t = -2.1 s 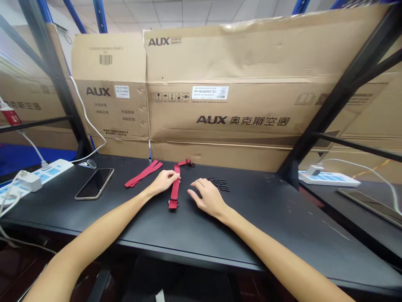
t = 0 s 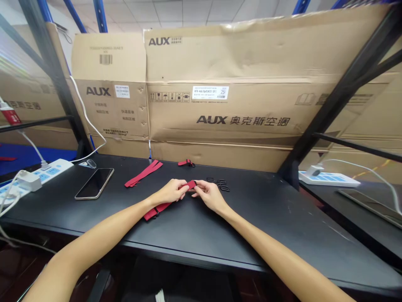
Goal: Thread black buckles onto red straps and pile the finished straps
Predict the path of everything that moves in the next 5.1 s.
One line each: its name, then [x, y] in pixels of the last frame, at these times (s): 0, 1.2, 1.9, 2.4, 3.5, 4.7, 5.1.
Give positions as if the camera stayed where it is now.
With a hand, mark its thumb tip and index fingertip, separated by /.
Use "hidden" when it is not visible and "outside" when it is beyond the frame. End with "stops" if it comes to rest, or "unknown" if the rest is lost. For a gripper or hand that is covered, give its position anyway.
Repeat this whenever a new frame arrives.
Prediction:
red strap with black buckle: [166, 205] [165, 207] [170, 204] [169, 207] [176, 203] [189, 192] [186, 192]
left hand: [190, 186]/[189, 193] [193, 192]/[189, 194] [191, 190]/[193, 184] [189, 190]/[193, 182] [194, 195]/[197, 188] [196, 200]/[194, 187] [191, 195]/[192, 191]
right hand: [194, 186]/[190, 183] [195, 186]/[192, 187] [199, 181]/[197, 185] [198, 183]/[197, 184] [195, 185]/[197, 192] [194, 185]/[197, 194] [200, 181]/[203, 189]

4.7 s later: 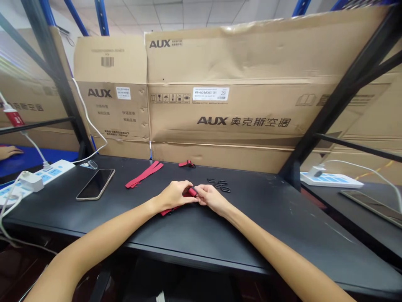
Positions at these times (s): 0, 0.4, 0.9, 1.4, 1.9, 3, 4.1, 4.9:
red strap with black buckle: [189, 193] [186, 193] [187, 193] [186, 192] [182, 189] [186, 190] [195, 194] [194, 193]
left hand: [196, 200]/[194, 188] [191, 196]/[192, 192] [190, 198]/[192, 193] [189, 197]/[195, 184] [172, 189]/[167, 183] [187, 188]/[182, 195] [192, 188]/[189, 186] [192, 192]/[193, 191]
right hand: [194, 186]/[197, 195] [200, 182]/[203, 189] [203, 183]/[205, 192] [191, 197]/[190, 190] [195, 196]/[196, 191] [194, 192]/[191, 186] [191, 197]/[191, 191] [191, 197]/[191, 192]

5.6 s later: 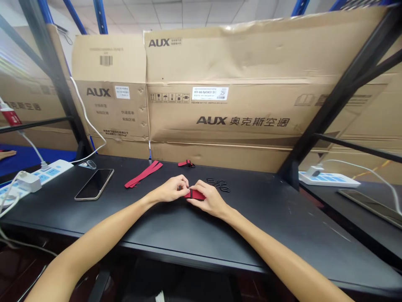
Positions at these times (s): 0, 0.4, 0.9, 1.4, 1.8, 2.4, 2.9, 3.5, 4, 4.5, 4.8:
red strap with black buckle: [194, 194] [194, 198] [191, 193] [189, 187] [193, 191] [187, 177] [191, 166] stops
left hand: [189, 190]/[184, 195] [191, 194]/[185, 197] [192, 191]/[188, 192] [195, 195]/[194, 187] [193, 191]/[191, 193] [182, 173]/[183, 174] [186, 195]/[186, 179] [186, 195]/[185, 179] [186, 191]/[184, 178] [177, 181]/[165, 175] [176, 180]/[165, 173]
right hand: [190, 198]/[189, 190] [188, 201]/[189, 194] [193, 188]/[195, 195] [196, 183]/[196, 189] [197, 184]/[197, 189] [199, 182]/[199, 184] [190, 201]/[189, 184] [190, 201]/[189, 184] [190, 201]/[189, 184] [190, 201]/[189, 185] [190, 196]/[196, 182]

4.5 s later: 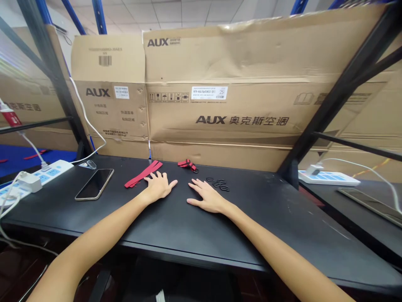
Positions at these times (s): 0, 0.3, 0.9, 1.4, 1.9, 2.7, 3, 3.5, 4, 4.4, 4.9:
red strap: [144, 175] [144, 175] [173, 176] [178, 186] [178, 191] [168, 193] [165, 195] [168, 195] [171, 195] [180, 183] [179, 196]
black plastic buckle: hidden hidden hidden hidden [193, 189] [194, 190] [195, 189] [192, 187] [190, 187] [188, 194] [177, 208]
left hand: [177, 180]/[165, 174] [175, 180]/[165, 173] [174, 181]/[173, 182] [175, 186]/[182, 184] [188, 199]/[189, 191] [184, 196]/[187, 192] [183, 195]/[184, 192] [188, 191]/[184, 195] [188, 189]/[187, 195] [175, 179]/[177, 179] [184, 183]/[185, 185]
right hand: [190, 200]/[189, 184] [190, 196]/[196, 182] [191, 194]/[199, 182] [198, 191]/[192, 184] [196, 191]/[193, 187] [197, 190]/[197, 189] [196, 189]/[197, 189] [193, 189]/[196, 189] [193, 189]/[191, 186] [194, 192]/[191, 192] [203, 182]/[205, 178]

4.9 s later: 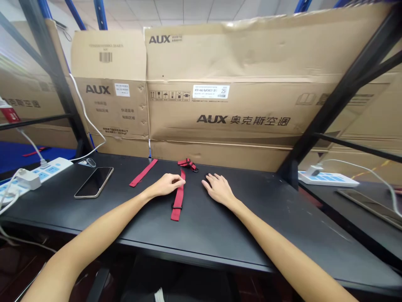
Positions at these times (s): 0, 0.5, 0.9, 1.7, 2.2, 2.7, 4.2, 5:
red strap: [179, 195] [170, 195] [170, 195] [164, 200] [164, 201] [164, 203] [188, 191] [188, 191]
black plastic buckle: [177, 207] [160, 205] [156, 204] [154, 208] [155, 208] [157, 211] hidden hidden
black plastic buckle: hidden hidden [192, 191] [197, 184] [195, 186] [191, 189] stops
left hand: [184, 182]/[184, 184] [185, 185]/[187, 180] [185, 186]/[189, 181] [185, 187]/[184, 192] [185, 189]/[185, 193] [187, 186]/[190, 189] [188, 192]/[192, 183] [193, 195]/[192, 188]
right hand: [203, 181]/[205, 177] [193, 193]/[185, 190] [194, 193]/[188, 188] [199, 182]/[197, 180] [198, 184]/[197, 181] [195, 188]/[193, 185] [192, 189]/[191, 189] [194, 189]/[191, 188]

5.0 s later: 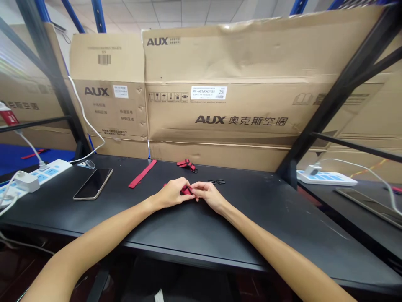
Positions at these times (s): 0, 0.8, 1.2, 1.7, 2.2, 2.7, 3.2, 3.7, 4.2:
red strap: [187, 191] [186, 187] [180, 188] [185, 189] [184, 191] [178, 190] [182, 186] [184, 186] [183, 191]
black plastic buckle: hidden hidden [159, 186] hidden hidden hidden hidden [178, 191] [180, 197]
black plastic buckle: [189, 189] [196, 183] [185, 188] [186, 188] [189, 191] [189, 193] [193, 190] [191, 185] [188, 187]
left hand: [192, 195]/[191, 189] [182, 189]/[183, 190] [190, 196]/[187, 184] [190, 193]/[185, 188] [183, 192]/[186, 190] [173, 188]/[167, 184] [178, 179]/[175, 179] [184, 181]/[182, 186] [185, 187]/[180, 193]
right hand: [193, 190]/[190, 188] [206, 179]/[204, 176] [196, 185]/[194, 180] [199, 184]/[198, 180] [190, 195]/[189, 187] [191, 195]/[191, 193] [193, 193]/[195, 189] [193, 189]/[192, 184] [190, 191]/[187, 186]

